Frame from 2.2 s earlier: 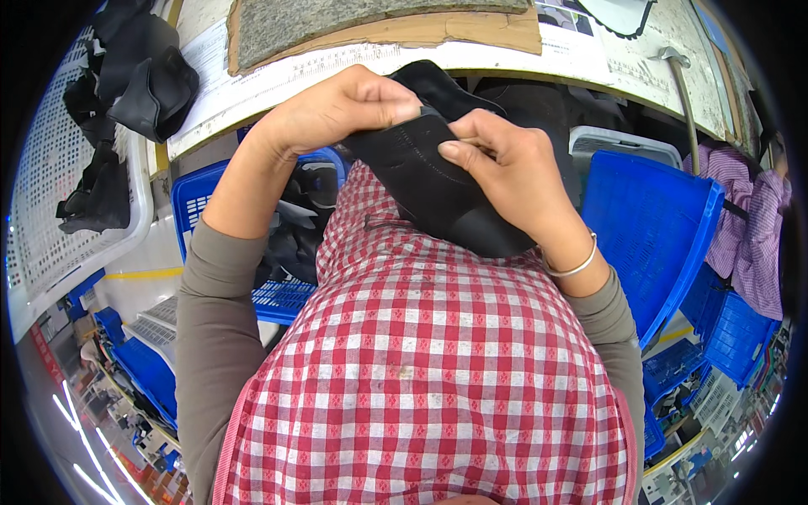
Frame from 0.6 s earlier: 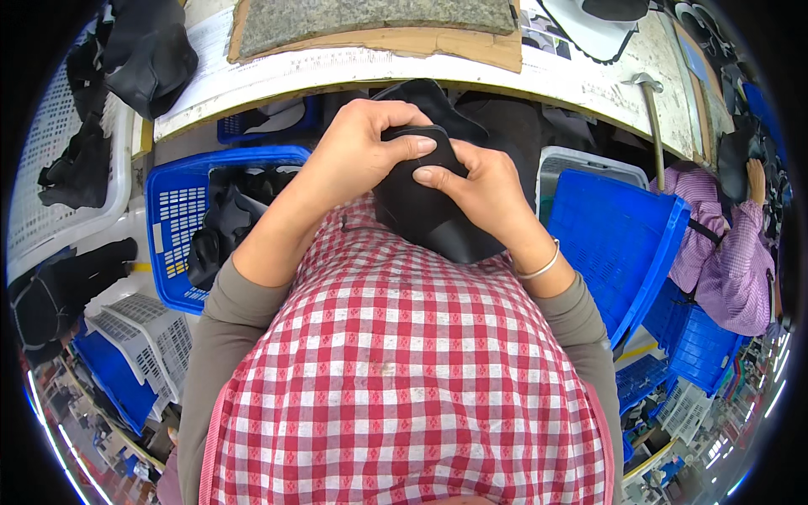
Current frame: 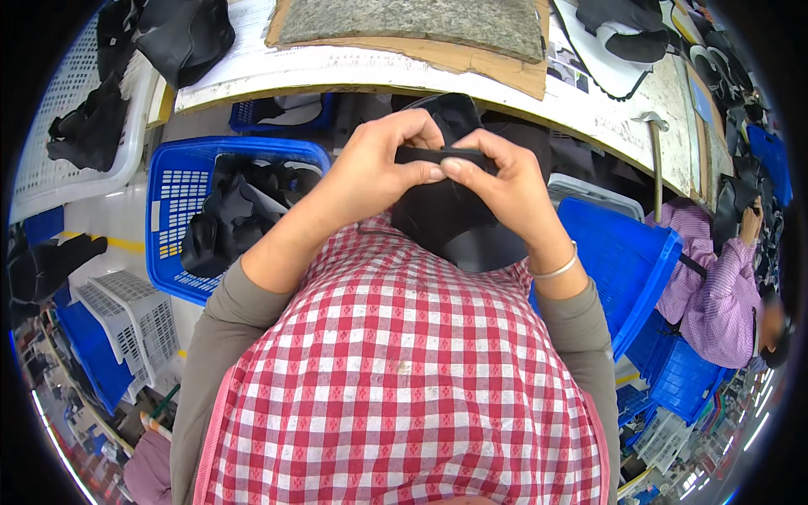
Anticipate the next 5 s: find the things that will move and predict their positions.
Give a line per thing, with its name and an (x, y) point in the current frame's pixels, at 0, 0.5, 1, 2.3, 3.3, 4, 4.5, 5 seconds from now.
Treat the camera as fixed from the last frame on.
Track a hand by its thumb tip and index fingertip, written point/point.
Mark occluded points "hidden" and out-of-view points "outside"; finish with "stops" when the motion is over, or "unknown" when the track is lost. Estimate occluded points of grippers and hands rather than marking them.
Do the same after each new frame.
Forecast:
black leather shoe upper: (452, 189) (518, 127) (482, 133) outside stops
black leather shoe upper: hidden hidden hidden (512, 17) (514, 12) (508, 5) outside (458, 16)
left hand: (444, 172)/(435, 151) (449, 271)/(433, 285) (404, 111)/(402, 76) outside (424, 27)/(435, 9) (480, 5)/outside (425, 12)/outside (428, 74)/(438, 42)
right hand: (446, 172)/(451, 161) (517, 220)/(513, 208) (478, 194)/(467, 182) (532, 27)/(537, 2) (518, 73)/(557, 66) outside outside (511, 73)/(500, 51)

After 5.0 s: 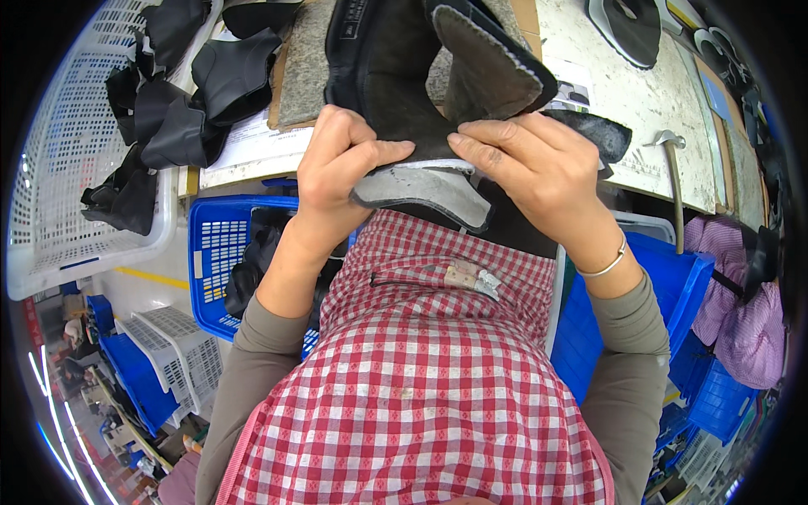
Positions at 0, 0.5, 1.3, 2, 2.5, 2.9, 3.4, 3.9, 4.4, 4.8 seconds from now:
black leather shoe upper: (423, 107) (419, 103) outside (401, 80) (379, 46) (461, 54) (446, 94) (453, 164) (467, 202) (470, 203)
left hand: (407, 172)/(407, 144) (398, 188)/(395, 159) (463, 106)/(545, 4) (420, 172)/(436, 157) (398, 136)/(428, 119) (409, 120)/(449, 99) (410, 113)/(430, 108) (356, 179)/(373, 208) (430, 244)/(429, 227) (439, 244)/(453, 226)
right hand: (485, 159)/(468, 140) (484, 178)/(473, 162) (439, 24)/(442, 35) (453, 109)/(443, 117) (445, 58)/(441, 82) (485, 71)/(477, 75) (467, 98)/(461, 101) (479, 240)/(488, 242) (486, 261)/(487, 257) (477, 262)/(477, 256)

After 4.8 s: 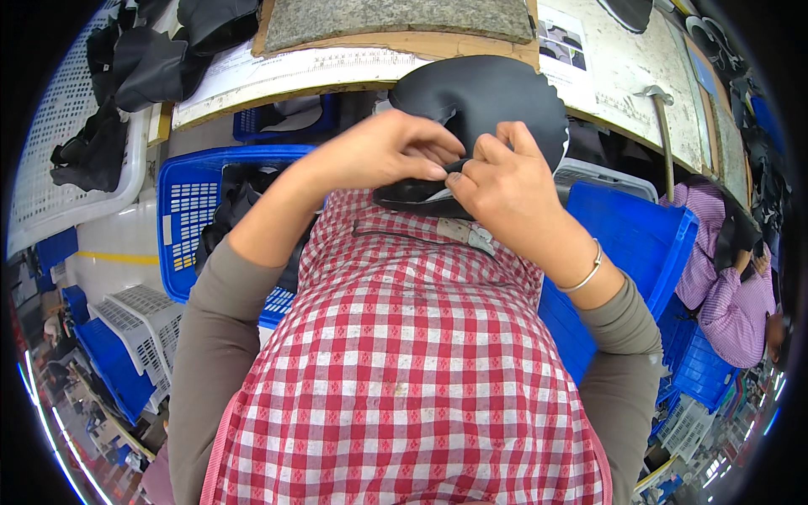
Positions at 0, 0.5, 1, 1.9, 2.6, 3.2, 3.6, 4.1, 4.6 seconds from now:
black leather shoe upper: (467, 126) (463, 141) (456, 135) (460, 140) (475, 149) (460, 213) (467, 208) (448, 185) (451, 181)
left hand: (433, 170)/(448, 153) (450, 174)/(460, 166) (442, 168)/(457, 156) (435, 174)/(437, 170) (449, 205)/(451, 194) (451, 148)/(432, 154) (457, 159)/(467, 156) (432, 143)/(460, 144) (431, 138)/(422, 128)
right hand: (474, 192)/(475, 186) (473, 187)/(496, 186) (468, 175)/(487, 179) (453, 180)/(456, 176) (449, 213)/(453, 185) (473, 200)/(481, 188) (491, 210)/(492, 192) (457, 189)/(457, 184) (464, 174)/(466, 176)

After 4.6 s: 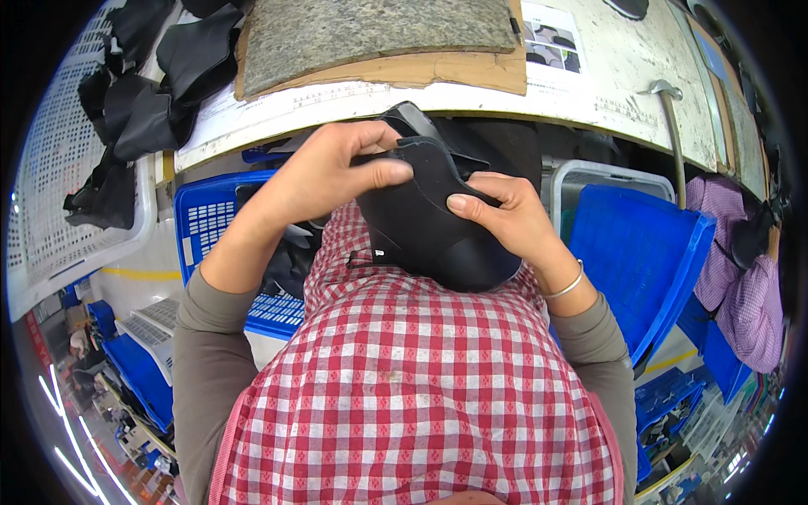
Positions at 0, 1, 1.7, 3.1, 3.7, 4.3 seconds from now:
black leather shoe upper: (432, 212) (428, 223) (307, 221) (376, 179) (386, 194) (423, 176)
left hand: (407, 175)/(400, 163) (419, 182)/(407, 174) (182, 98)/(204, 120) (313, 242)/(330, 194) (352, 240)/(359, 226) (413, 231)/(423, 220)
right hand: (444, 204)/(451, 203) (421, 202)/(452, 193) (571, 155)/(550, 121) (440, 204)/(446, 181) (468, 264)/(463, 239) (495, 230)/(490, 209)

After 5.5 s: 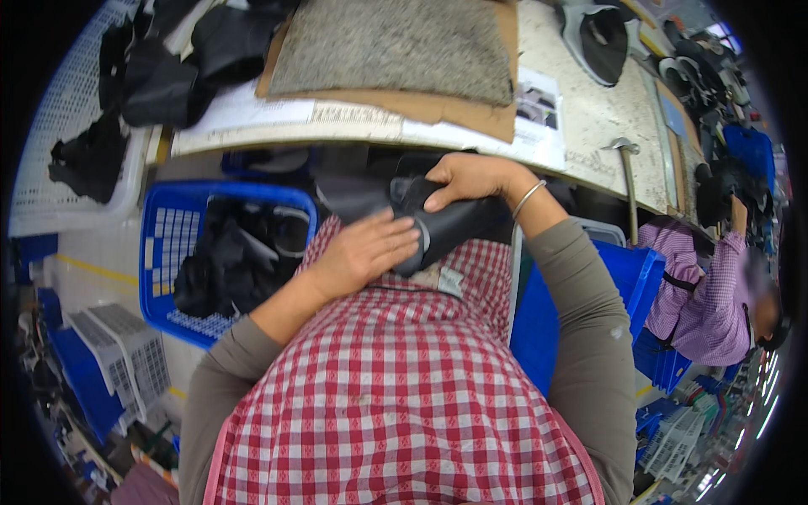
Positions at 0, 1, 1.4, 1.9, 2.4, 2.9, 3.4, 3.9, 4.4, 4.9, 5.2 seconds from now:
black leather shoe upper: (417, 212) (408, 222) (406, 228) (407, 232) (411, 235) stops
left hand: (388, 253)/(408, 238) (422, 195)/(423, 196) (407, 208)/(421, 199) (410, 213)/(424, 205) (414, 220)/(422, 209) (409, 211)/(421, 208) (413, 205)/(417, 206) (416, 210)/(424, 210) (418, 219)/(423, 216) (401, 242)/(410, 223) (419, 244)/(428, 229)
right hand: (427, 209)/(432, 199) (432, 224)/(438, 211) (439, 224)/(445, 198) (438, 219)/(450, 199) (435, 222)/(445, 200) (433, 229)/(446, 209) (433, 237)/(444, 220) (441, 228)/(454, 212) (437, 229)/(449, 209) (444, 234)/(455, 204) (444, 235)/(452, 208)

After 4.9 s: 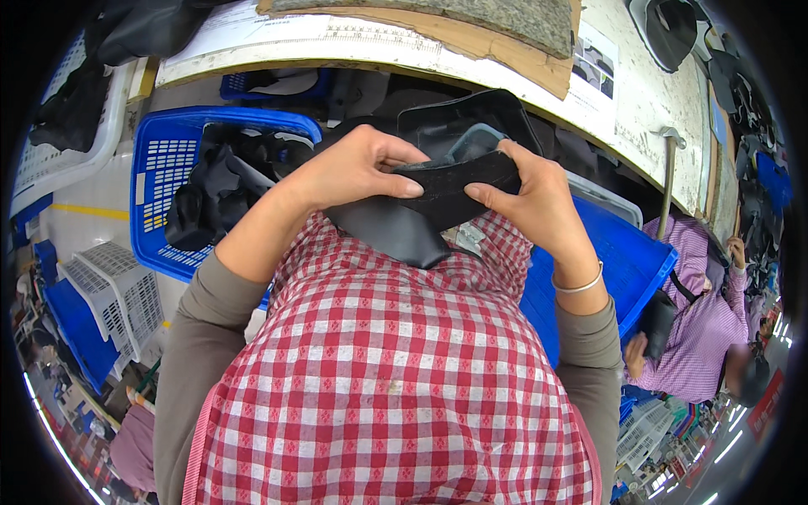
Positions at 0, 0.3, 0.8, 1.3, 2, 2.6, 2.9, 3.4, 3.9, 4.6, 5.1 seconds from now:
black leather shoe upper: (436, 189) (434, 189) (434, 189) (432, 184) (435, 188) (436, 186) (439, 182) (447, 199) (442, 201) outside outside
left hand: (421, 194)/(433, 171) (442, 197)/(453, 180) (446, 197)/(456, 183) (441, 189)/(443, 168) (449, 195)/(466, 167) (460, 197)/(474, 171) (486, 185)/(485, 169) (451, 192)/(452, 187) (432, 205)/(444, 177) unknown
right hand: (473, 190)/(489, 157) (473, 191)/(485, 161) (468, 186)/(483, 160) (470, 174)/(489, 156) (507, 180)/(516, 180) (508, 180)/(523, 187) (511, 178)/(518, 177) (501, 181)/(498, 171) (497, 198)/(493, 180) outside outside

